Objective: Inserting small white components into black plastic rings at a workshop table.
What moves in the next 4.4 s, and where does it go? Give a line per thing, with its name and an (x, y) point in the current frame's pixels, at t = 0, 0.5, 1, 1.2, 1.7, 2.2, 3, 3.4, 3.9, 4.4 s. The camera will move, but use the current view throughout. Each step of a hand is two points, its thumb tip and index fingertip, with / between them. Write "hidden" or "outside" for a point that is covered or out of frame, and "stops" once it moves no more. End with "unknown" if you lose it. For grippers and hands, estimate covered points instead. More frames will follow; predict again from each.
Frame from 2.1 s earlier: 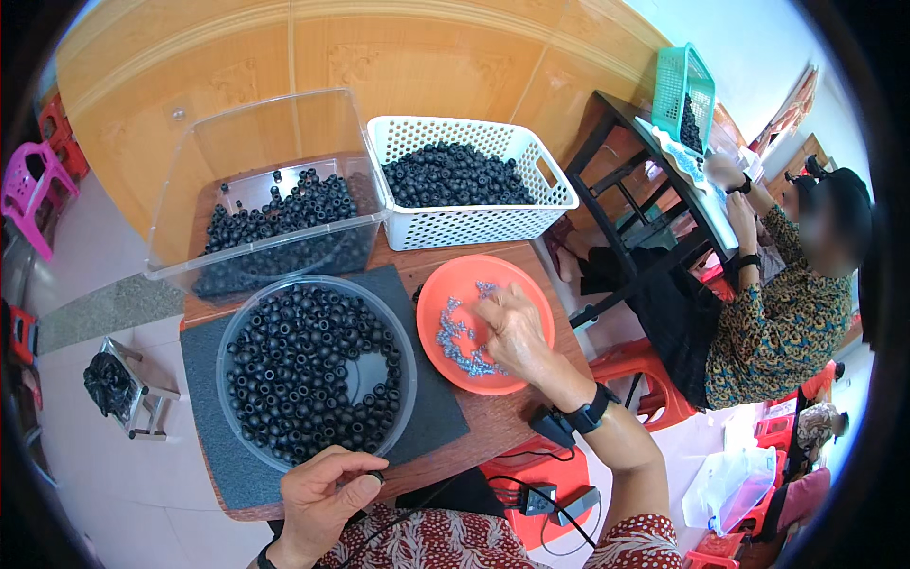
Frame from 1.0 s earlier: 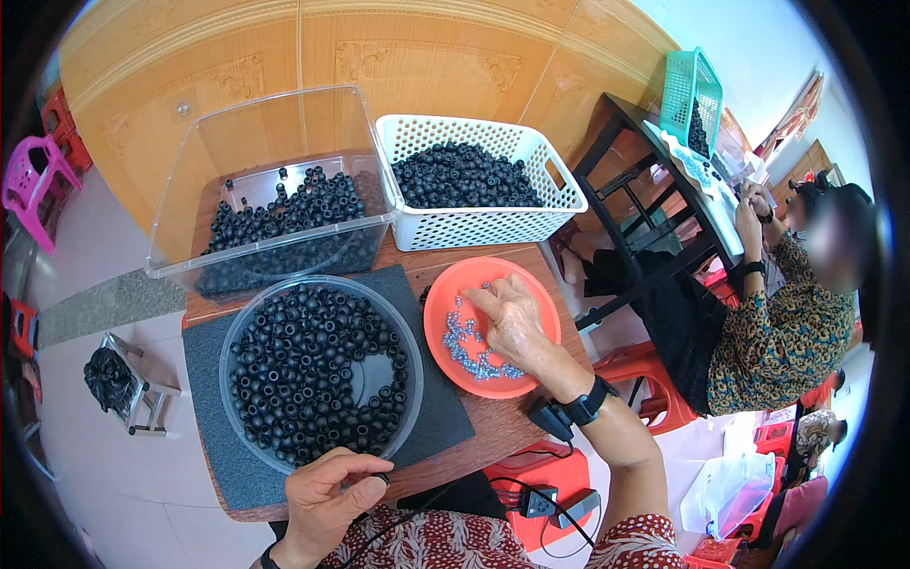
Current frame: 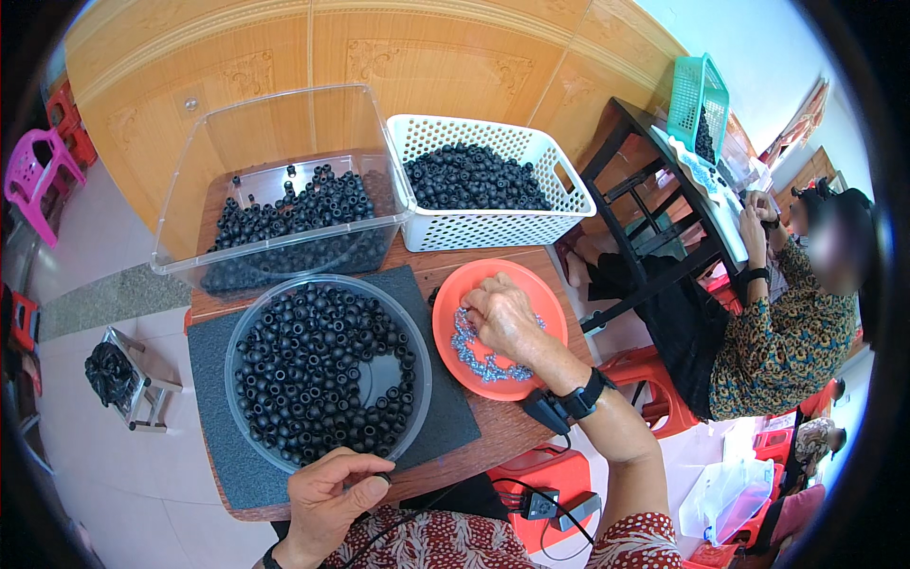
black plastic ring: (382, 477) (385, 476) (384, 476) (384, 477) (383, 477) (382, 477) (392, 426) (385, 421) (376, 415) (370, 437)
small silvery-white component: hidden hidden hidden hidden hidden hidden (401, 417) (387, 417) (381, 424) (375, 432)
left hand: (386, 482)/(383, 466) (388, 481)/(386, 466) (388, 483)/(383, 467) (389, 483)/(388, 465) (389, 482)/(385, 465) (388, 484)/(386, 464) (398, 439)/(391, 415) (384, 424)/(375, 417) (365, 404)/(376, 402) (371, 442)/(372, 416)
right hand: (479, 315)/(472, 309) (469, 315)/(474, 308) (477, 322)/(478, 320) (476, 327)/(476, 323) (482, 326)/(474, 320) (470, 326)/(471, 318) (410, 414)/(405, 412) (393, 424)/(392, 425) (407, 414)/(413, 408) (391, 440)/(393, 432)

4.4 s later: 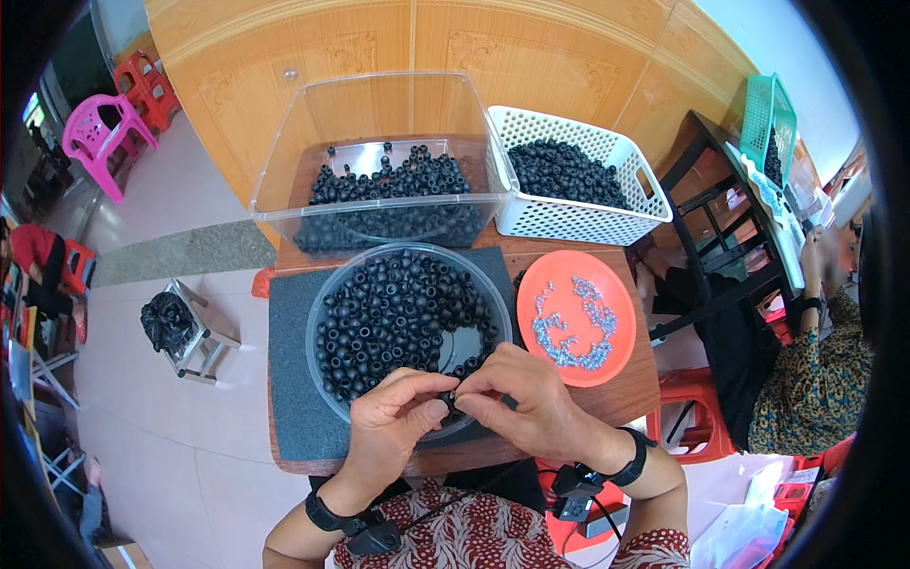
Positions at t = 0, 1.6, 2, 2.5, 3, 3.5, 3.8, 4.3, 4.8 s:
black plastic ring: (446, 400) (389, 414) (380, 414) (375, 409) (372, 408) (378, 392) (401, 386) (408, 396) (429, 412)
small black plastic insert: hidden hidden hidden hidden hidden (408, 366) (418, 401) (428, 408) (437, 410)
left hand: (445, 405)/(451, 380) (387, 420)/(388, 403) (375, 420)/(379, 403) (369, 413)/(373, 397) (367, 413)/(371, 397) (374, 395)/(380, 382) (399, 391)/(404, 375) (404, 400)/(403, 384) (430, 420)/(426, 398)
right hand: (467, 404)/(471, 396) (477, 346)/(458, 336) (458, 363)/(434, 341) (422, 344)/(408, 331) (410, 341)/(402, 326) (417, 377)/(410, 361) (427, 407)/(421, 391) (436, 416)/(432, 402) (450, 417)/(442, 401)

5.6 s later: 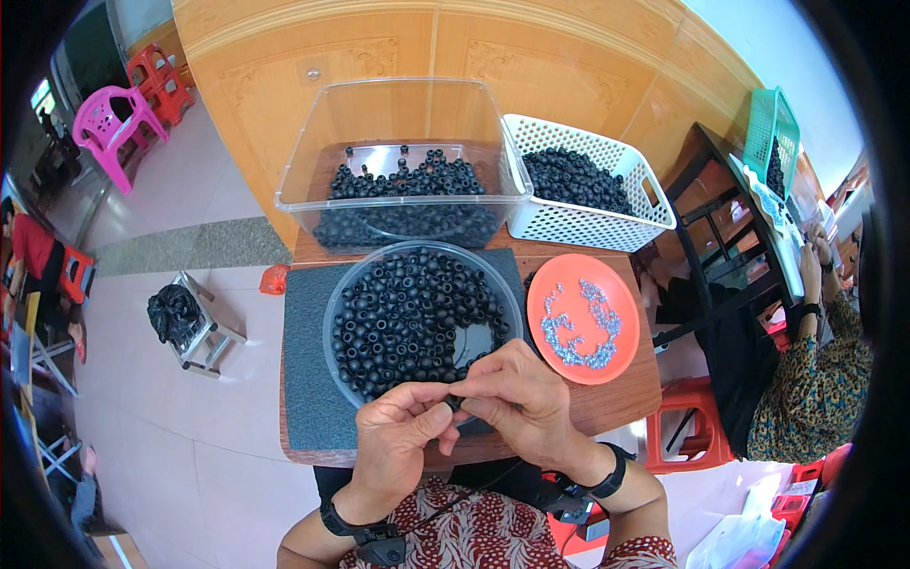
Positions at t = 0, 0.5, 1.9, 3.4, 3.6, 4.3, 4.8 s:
black plastic ring: (452, 404) (452, 402) hidden (480, 416) (550, 328) hidden hidden
left hand: (443, 408)/(449, 389) (449, 408)/(448, 390) (453, 406)/(457, 397) (466, 416)/(478, 417) (421, 390)/(422, 377) (446, 353)/(449, 352) (454, 357)/(456, 351)
right hand: (467, 405)/(458, 387) (469, 403)/(465, 386) (473, 426)/(461, 389) (479, 426)/(489, 398) (535, 338)/(553, 321) (582, 174)/(592, 177) (538, 321)/(539, 314)

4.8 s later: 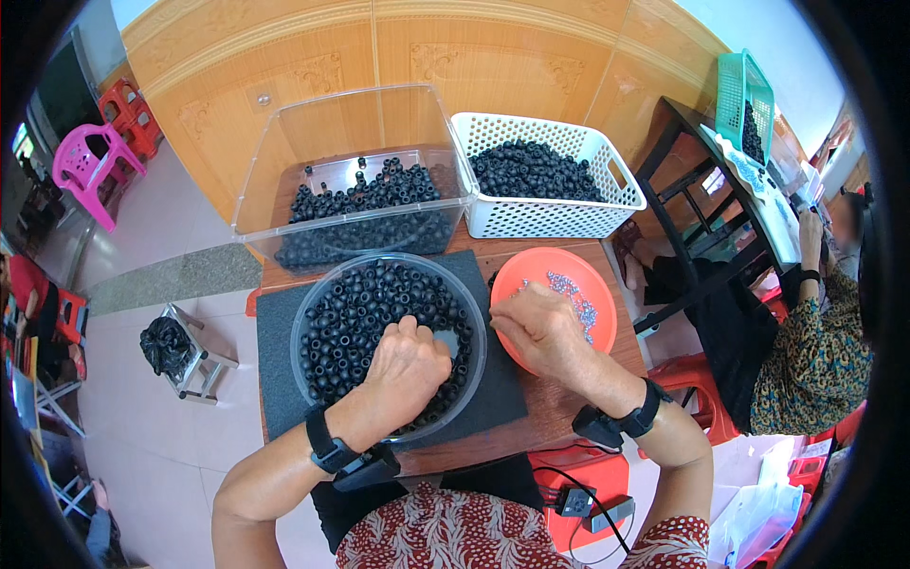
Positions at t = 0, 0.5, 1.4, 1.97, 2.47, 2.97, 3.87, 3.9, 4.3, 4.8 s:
black plastic ring: hidden hidden (371, 406) (393, 399) (397, 401) (400, 409) (385, 417) (383, 418) (367, 415) (352, 412)
left hand: (424, 365)/(425, 359) (381, 392)/(381, 371) (367, 408)/(374, 390) (384, 402)/(397, 382) (382, 402)/(400, 388) (390, 406)/(406, 393) (372, 415)/(387, 404) (371, 415)/(387, 405) (354, 415)/(370, 405) (338, 412)/(355, 400)
right hand: (502, 322)/(502, 315) (441, 358)/(440, 353) (437, 363)/(437, 358) (407, 401)/(404, 391) (416, 398)/(408, 381) (412, 411)/(405, 396) (422, 357)/(392, 339) (418, 359)/(389, 340) (437, 364)/(403, 352) (439, 364)/(409, 357)

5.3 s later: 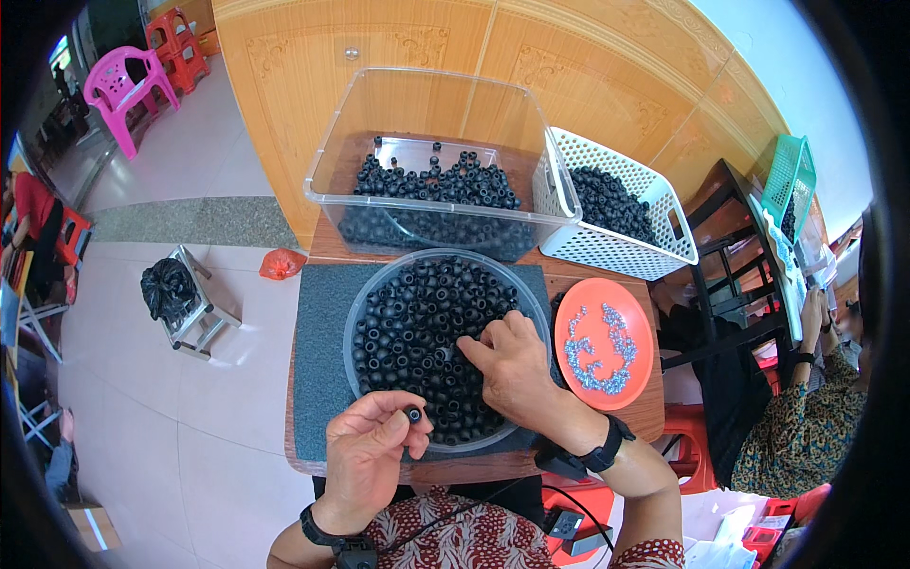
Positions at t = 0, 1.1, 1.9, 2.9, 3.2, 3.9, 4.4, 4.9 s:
black plastic ring: (412, 414) hidden (402, 416) (448, 414) (443, 413) (460, 429) (465, 433) (467, 434)
small black plastic insert: hidden hidden hidden (457, 428) (452, 430) (472, 429) stops
right hand: (488, 363)/(467, 344) (462, 355)/(461, 346) (458, 357)/(457, 350) (457, 436)/(467, 424) (455, 439)/(464, 423) (476, 439)/(482, 421) stops

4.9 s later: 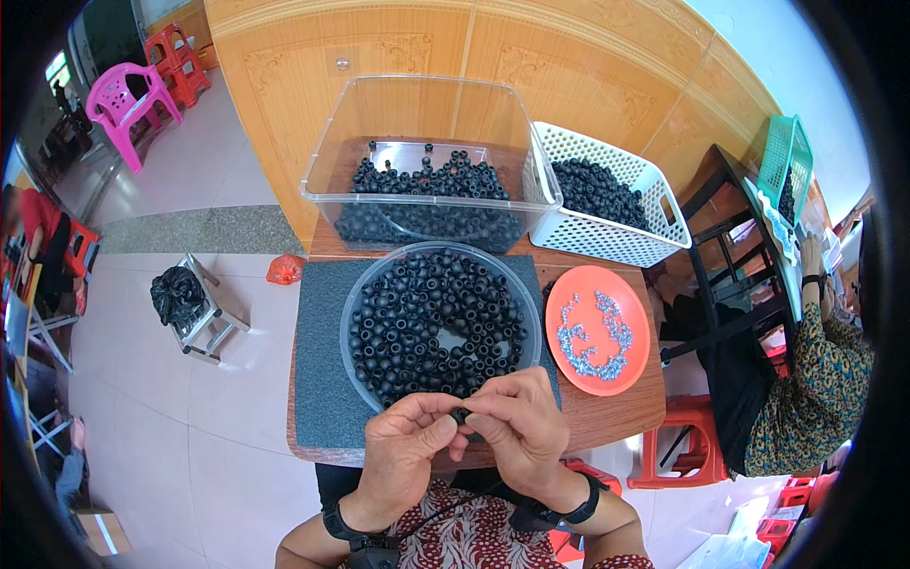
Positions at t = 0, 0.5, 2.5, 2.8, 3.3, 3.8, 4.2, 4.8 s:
black plastic ring: (458, 415) (463, 417) (486, 435) (597, 307) hidden hidden hidden hidden
left hand: (448, 419)/(457, 400) (457, 421)/(464, 402) (468, 429)/(482, 432) (416, 368)/(422, 364) (461, 376)/(472, 358) (453, 374)/(467, 365) (434, 368)/(453, 356) (441, 371)/(457, 362)
right hand: (471, 417)/(471, 401) (487, 433)/(475, 402) (483, 444)/(502, 432) (579, 315)/(599, 316) (622, 165)/(645, 158) (602, 319)/(606, 316) (533, 361)/(527, 348) (474, 341)/(485, 337)

